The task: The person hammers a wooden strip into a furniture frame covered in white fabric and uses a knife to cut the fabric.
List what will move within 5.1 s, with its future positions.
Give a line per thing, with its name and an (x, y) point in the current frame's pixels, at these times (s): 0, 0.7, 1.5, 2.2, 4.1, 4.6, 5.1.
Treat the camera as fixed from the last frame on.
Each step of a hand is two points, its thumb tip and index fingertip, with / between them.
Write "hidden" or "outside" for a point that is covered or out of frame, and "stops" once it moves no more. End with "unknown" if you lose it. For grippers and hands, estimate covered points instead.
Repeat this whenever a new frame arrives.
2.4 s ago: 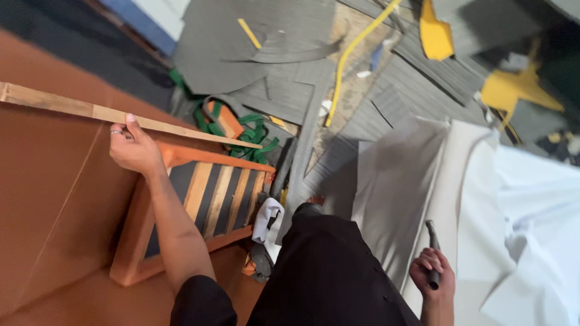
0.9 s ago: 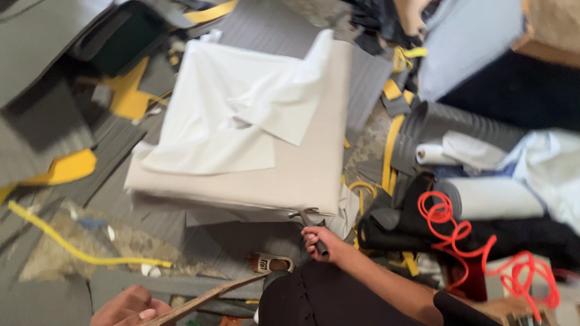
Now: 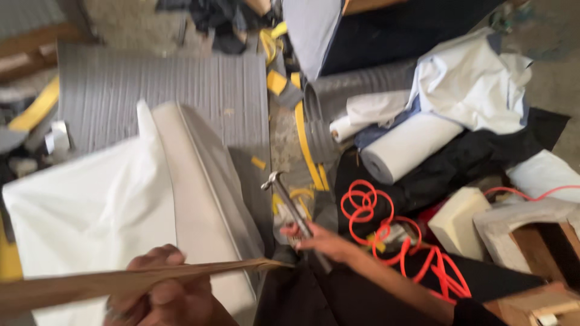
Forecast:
long wooden strip: (136, 280) outside outside outside (72, 170) (72, 178) (56, 184)
claw hammer: (295, 217) (250, 121) outside outside hidden (12, 183) (17, 183)
bunch of metal nails: hidden hidden hidden hidden hidden (80, 179) (25, 185)
left hand: (151, 266)/(170, 262) (147, 46)/(170, 49) (213, 3)/(207, 5) outside (83, 162)/(86, 169) (70, 179)/(76, 180) (24, 194)/(28, 192)
right hand: (299, 247)/(292, 232) (245, 140)/(247, 130) outside outside unknown

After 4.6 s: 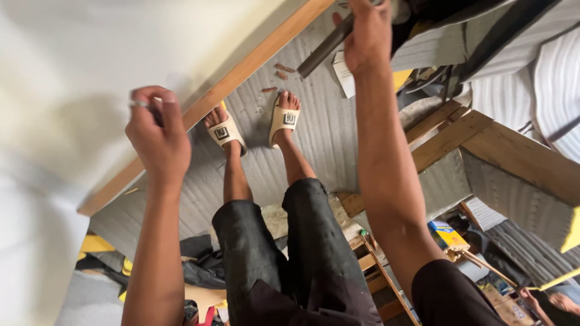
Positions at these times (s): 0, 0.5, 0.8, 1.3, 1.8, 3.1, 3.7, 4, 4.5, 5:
long wooden strip: (249, 65) (264, 44) (274, 30) (272, 32) (264, 38) (231, 74) (234, 74) (228, 74) (286, 20) (288, 20)
claw hammer: (349, 25) (340, 26) (334, 27) (339, 23) (347, 13) (382, 70) (386, 52) (399, 7) outside (375, 53)
bunch of metal nails: (156, 110) (263, 61) (264, 34) (260, 32) (244, 18) hidden hidden hidden hidden hidden
left hand: (184, 99)/(176, 98) (252, 33)/(257, 38) (246, 4)/(260, 7) (261, 17)/(264, 1) outside/(263, 8) outside outside (314, 1)/outside (312, 24)/outside (307, 17)/outside

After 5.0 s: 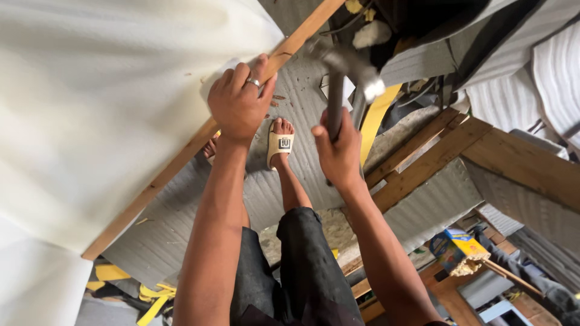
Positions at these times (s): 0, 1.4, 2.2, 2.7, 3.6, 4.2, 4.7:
long wooden strip: (272, 65) (283, 68) (237, 95) (237, 95) (216, 110) (207, 124) (206, 127)
claw hammer: (335, 107) (379, 165) (339, 177) (289, 220) (230, 214) (257, 220) (253, 259)
bunch of metal nails: hidden hidden (154, 155) (144, 189) hidden hidden hidden
left hand: (273, 79)/(265, 59) (271, 83)/(261, 62) (132, 138)/(145, 137) (157, 174)/(160, 172) (168, 181)/(168, 184) (173, 198)/(150, 197) (167, 196)/(143, 197)
right hand: (315, 118)/(326, 119) (362, 172)/(351, 161) (337, 180)/(335, 192) (289, 225)/(293, 236) (232, 233)/(233, 225) (253, 235)/(256, 226) (235, 279)/(239, 258)

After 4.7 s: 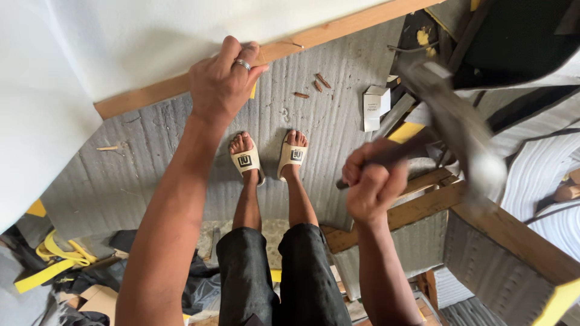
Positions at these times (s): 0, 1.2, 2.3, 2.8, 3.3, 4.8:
long wooden strip: (304, 40) (340, 33) (321, 34) stops
claw hammer: (412, 147) (323, 98) (295, 181) (274, 177) (253, 169) (181, 159)
left hand: (265, 69)/(252, 47) (262, 65)/(248, 48) (172, 152)/(186, 144) (109, 119)/(115, 103) (123, 115)/(113, 110) (135, 115)/(134, 118)
right hand: (375, 167)/(364, 155) (331, 123)/(329, 123) (297, 182)/(294, 198) (273, 180)/(276, 195) (250, 180)/(258, 189) (187, 191)/(201, 189)

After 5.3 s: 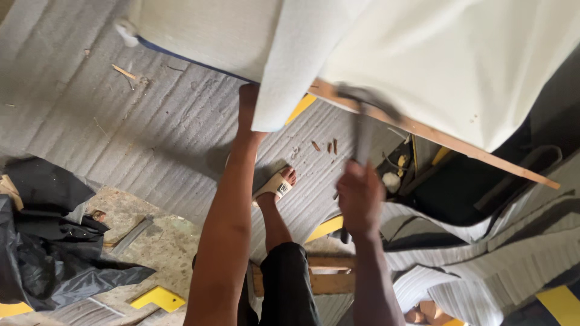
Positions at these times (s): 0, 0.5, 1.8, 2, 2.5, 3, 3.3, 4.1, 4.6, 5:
claw hammer: (360, 149) (472, 201) (395, 204) (409, 170) (329, 144) (361, 226) (376, 228) (451, 202) (490, 211) (443, 177)
left hand: (287, 96)/(280, 98) (286, 93)/(274, 98) (239, 155)/(236, 158) (245, 168)/(238, 162) (271, 166)/(276, 164) (392, 113)/(386, 111) (409, 121)/(402, 119) (406, 120)/(413, 124) (408, 119)/(415, 124) (404, 79)/(401, 74)
right hand: (359, 168)/(344, 172) (443, 202)/(416, 177) (345, 157)/(346, 159) (384, 172)/(369, 174) (326, 155)/(330, 160) (341, 233)/(341, 245) (347, 235)/(342, 244) (402, 209)/(388, 213) (428, 207)/(414, 205) (419, 201)/(407, 208)

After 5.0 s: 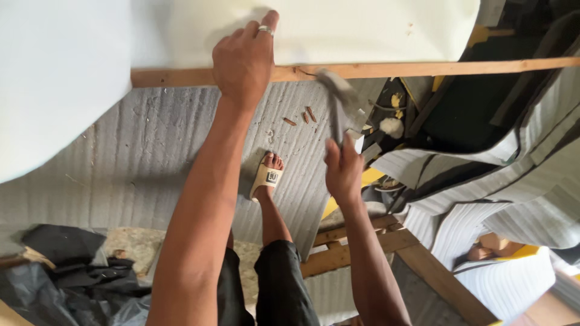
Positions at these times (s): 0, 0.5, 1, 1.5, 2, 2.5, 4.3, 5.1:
claw hammer: (337, 127) (468, 197) (327, 114) (378, 145) outside outside stops
left hand: (270, 18)/(265, 14) (259, 32)/(264, 10) (260, 26)/(264, 0) (262, 27)/(265, 5) (150, 242)/(144, 234) outside outside unknown
right hand: (358, 155)/(351, 166) (392, 176)/(372, 178) (329, 135)/(329, 145) (335, 137)/(332, 139) (322, 52)/(321, 39) (277, 282)/(275, 260) unknown

